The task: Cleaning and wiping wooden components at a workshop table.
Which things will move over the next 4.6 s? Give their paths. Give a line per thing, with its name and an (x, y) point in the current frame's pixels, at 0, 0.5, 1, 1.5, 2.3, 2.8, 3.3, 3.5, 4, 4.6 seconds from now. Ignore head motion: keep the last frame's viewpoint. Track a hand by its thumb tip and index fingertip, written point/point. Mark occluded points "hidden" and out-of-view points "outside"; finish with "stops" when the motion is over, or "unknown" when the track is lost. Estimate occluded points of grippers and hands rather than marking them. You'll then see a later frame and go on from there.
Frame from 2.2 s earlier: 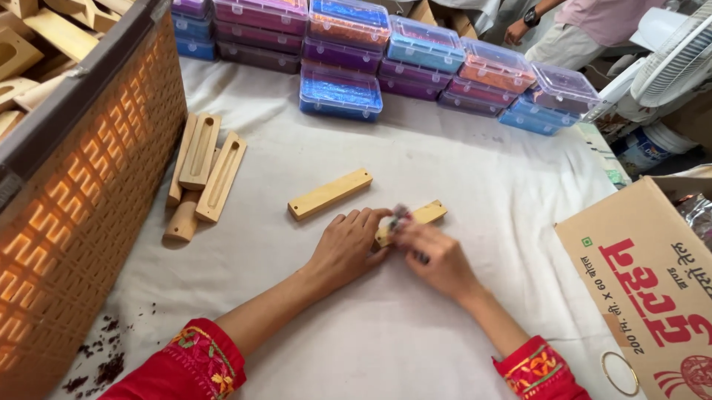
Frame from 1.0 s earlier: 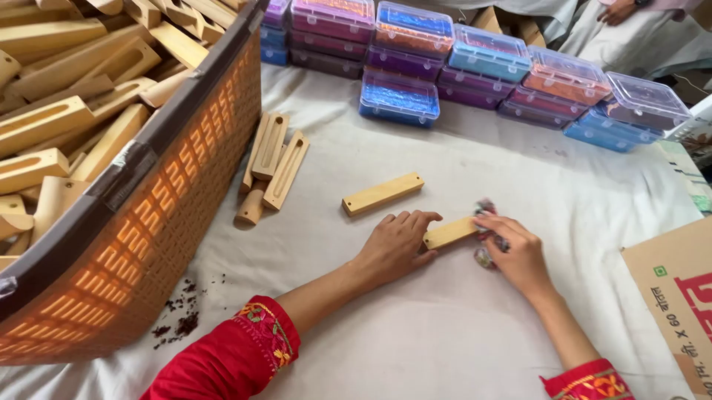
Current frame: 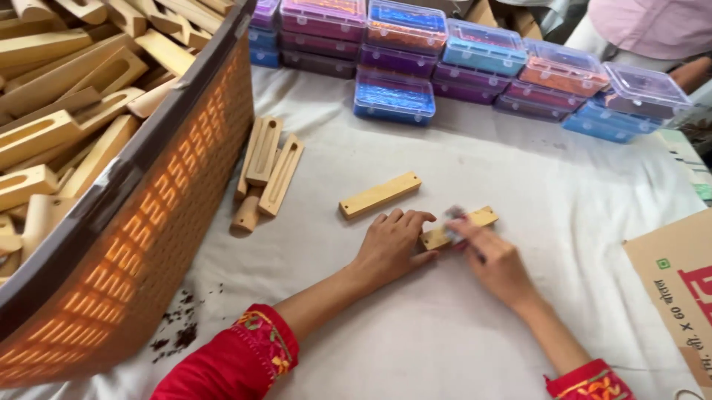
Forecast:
patterned cloth rag: (456, 221) (447, 220) (447, 222) (446, 229) (494, 216) (492, 216) (488, 225) (450, 229) (442, 235) (459, 228)
left hand: (435, 253)/(431, 219) (437, 249)/(423, 233) (440, 250)/(424, 233) (439, 251)/(423, 235) (442, 250)/(425, 231) (442, 246)/(431, 224) (432, 244)/(437, 224) (427, 241)/(440, 210) (429, 246)/(437, 208) (438, 249)/(438, 207)
right hand: (469, 245)/(454, 221) (454, 258)/(438, 236) (457, 255)/(442, 236) (457, 258)/(441, 237) (492, 235)/(480, 214) (489, 235)/(476, 211) (487, 234)/(475, 213) (460, 252)/(443, 232) (455, 262)/(436, 242) (465, 250)/(451, 230)

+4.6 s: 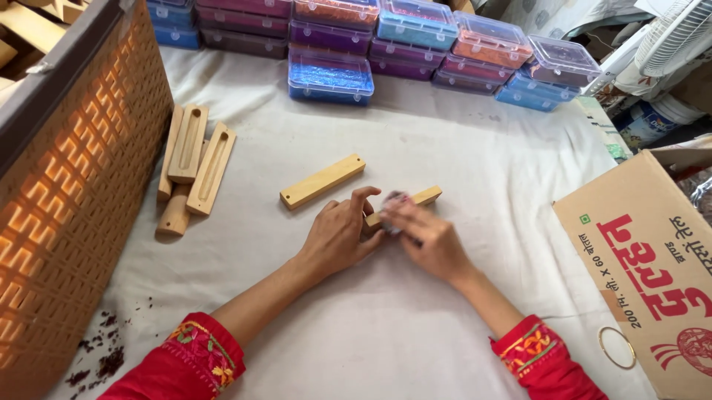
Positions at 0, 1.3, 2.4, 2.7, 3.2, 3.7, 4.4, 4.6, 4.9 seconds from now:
patterned cloth rag: (395, 208) (419, 210) (402, 206) (407, 208) (414, 197) (409, 199) (431, 190) (398, 206) (428, 191)
left hand: (378, 231)/(373, 190) (382, 237)/(377, 189) (381, 235)/(371, 187) (380, 237)/(374, 194) (382, 238)/(376, 199) stops
right hand: (403, 229)/(387, 211) (416, 209)/(427, 196) (412, 218)/(399, 204) (412, 220)/(402, 208) (412, 222)/(402, 210) (409, 223)/(399, 212) (427, 209)/(421, 199) (398, 230)/(388, 217) (426, 211)/(417, 195)

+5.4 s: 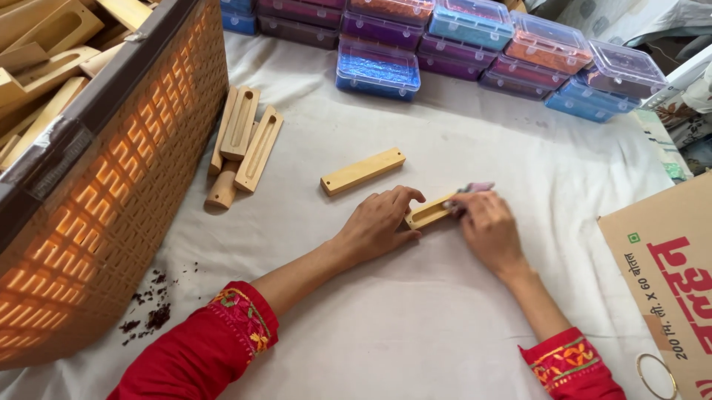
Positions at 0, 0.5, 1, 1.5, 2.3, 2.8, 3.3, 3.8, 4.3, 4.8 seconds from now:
patterned cloth rag: (469, 193) (465, 198) (465, 195) (477, 191) (458, 199) (431, 206) (440, 205) (452, 204) (438, 195) (440, 199)
left hand: (420, 237)/(419, 203) (419, 239)/(420, 203) (420, 238)/(419, 202) (423, 241)/(418, 199) (421, 241)/(406, 219) (415, 236)/(403, 215) (422, 238)/(403, 216) (425, 241)/(406, 218) (416, 222)/(412, 197) (419, 228)/(421, 195)
right hand: (464, 215)/(459, 200) (461, 218)/(454, 202) (457, 217)/(451, 206) (468, 218)/(456, 198) (446, 227)/(440, 215) (434, 233)/(421, 218) (438, 230)/(429, 219) (444, 227)/(436, 217) (443, 223)/(429, 205) (440, 227)/(423, 211)

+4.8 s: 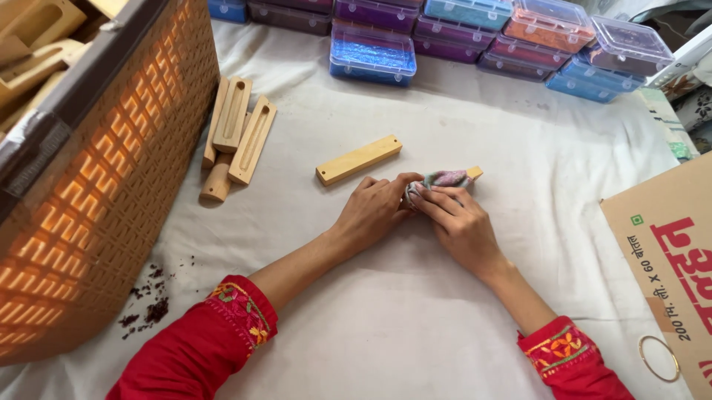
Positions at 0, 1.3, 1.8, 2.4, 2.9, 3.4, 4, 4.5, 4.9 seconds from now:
patterned cloth rag: (437, 183) (468, 171) (464, 176) (476, 174) (464, 181) (467, 177) (474, 175) (465, 177) (436, 186)
left hand: (417, 213)/(417, 179) (413, 213)/(413, 179) (418, 212)/(408, 199) (416, 215)/(407, 200) (413, 209)/(413, 200) (412, 210)/(414, 174) (414, 213)/(414, 175) (418, 212)/(403, 193) (415, 209)/(399, 195)
right hand: (438, 212)/(420, 196) (468, 201)/(453, 184) (463, 205)/(445, 189) (476, 195)/(462, 181) (469, 198)/(453, 183) (470, 200)/(454, 186) (477, 196)/(462, 181) (467, 202)/(453, 189) (437, 211)/(422, 195)

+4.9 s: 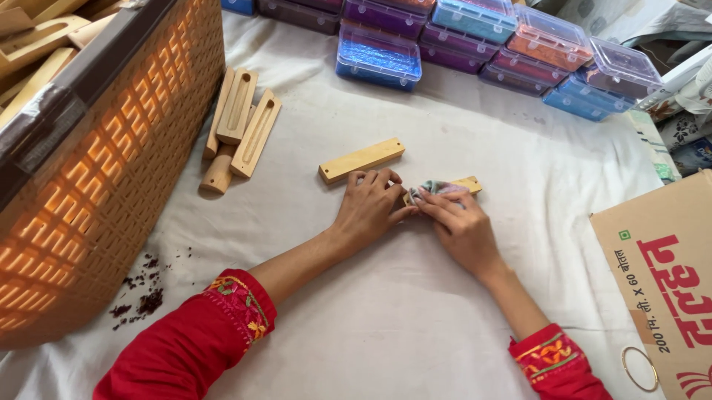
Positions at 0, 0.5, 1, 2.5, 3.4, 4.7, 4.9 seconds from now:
patterned cloth rag: (436, 191) (438, 192) (430, 197) (436, 192) (468, 183) (447, 191) (468, 180)
left hand: (414, 212)/(398, 198) (415, 218)/(401, 198) (411, 220)/(399, 196) (419, 219)/(401, 202) (420, 221)/(403, 204) (402, 205)/(411, 177) (407, 205)/(411, 175)
right hand: (436, 216)/(422, 200) (438, 216)/(425, 201) (434, 217)/(424, 204) (438, 216)/(427, 205) (468, 207)/(455, 190) (446, 208)/(433, 190) (459, 203)/(441, 188)

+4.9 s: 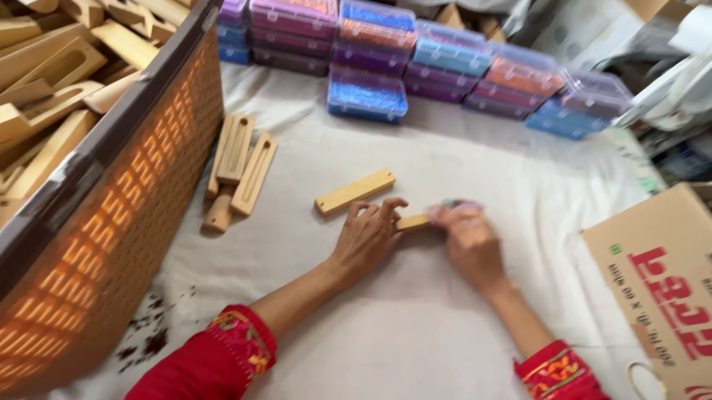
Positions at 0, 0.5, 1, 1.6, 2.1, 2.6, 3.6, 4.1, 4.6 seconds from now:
patterned cloth rag: (456, 208) (458, 208) (428, 223) (427, 222) (423, 223) (424, 222) (430, 223) (428, 220) (439, 219)
left hand: (400, 234)/(401, 206) (401, 237)/(403, 207) (410, 247)/(408, 214) (408, 253)/(407, 216) (407, 253)/(405, 216) (409, 251)/(406, 216) (407, 249)/(405, 211) (409, 249)/(404, 217) (411, 251)/(398, 229)
right hand: (449, 230)/(431, 217) (453, 233)/(435, 218) (428, 244)/(420, 235) (424, 248)/(414, 237) (431, 247)/(415, 235) (429, 242)/(416, 231) (426, 252)/(409, 234) (429, 246)/(417, 231) (433, 246)/(421, 231)

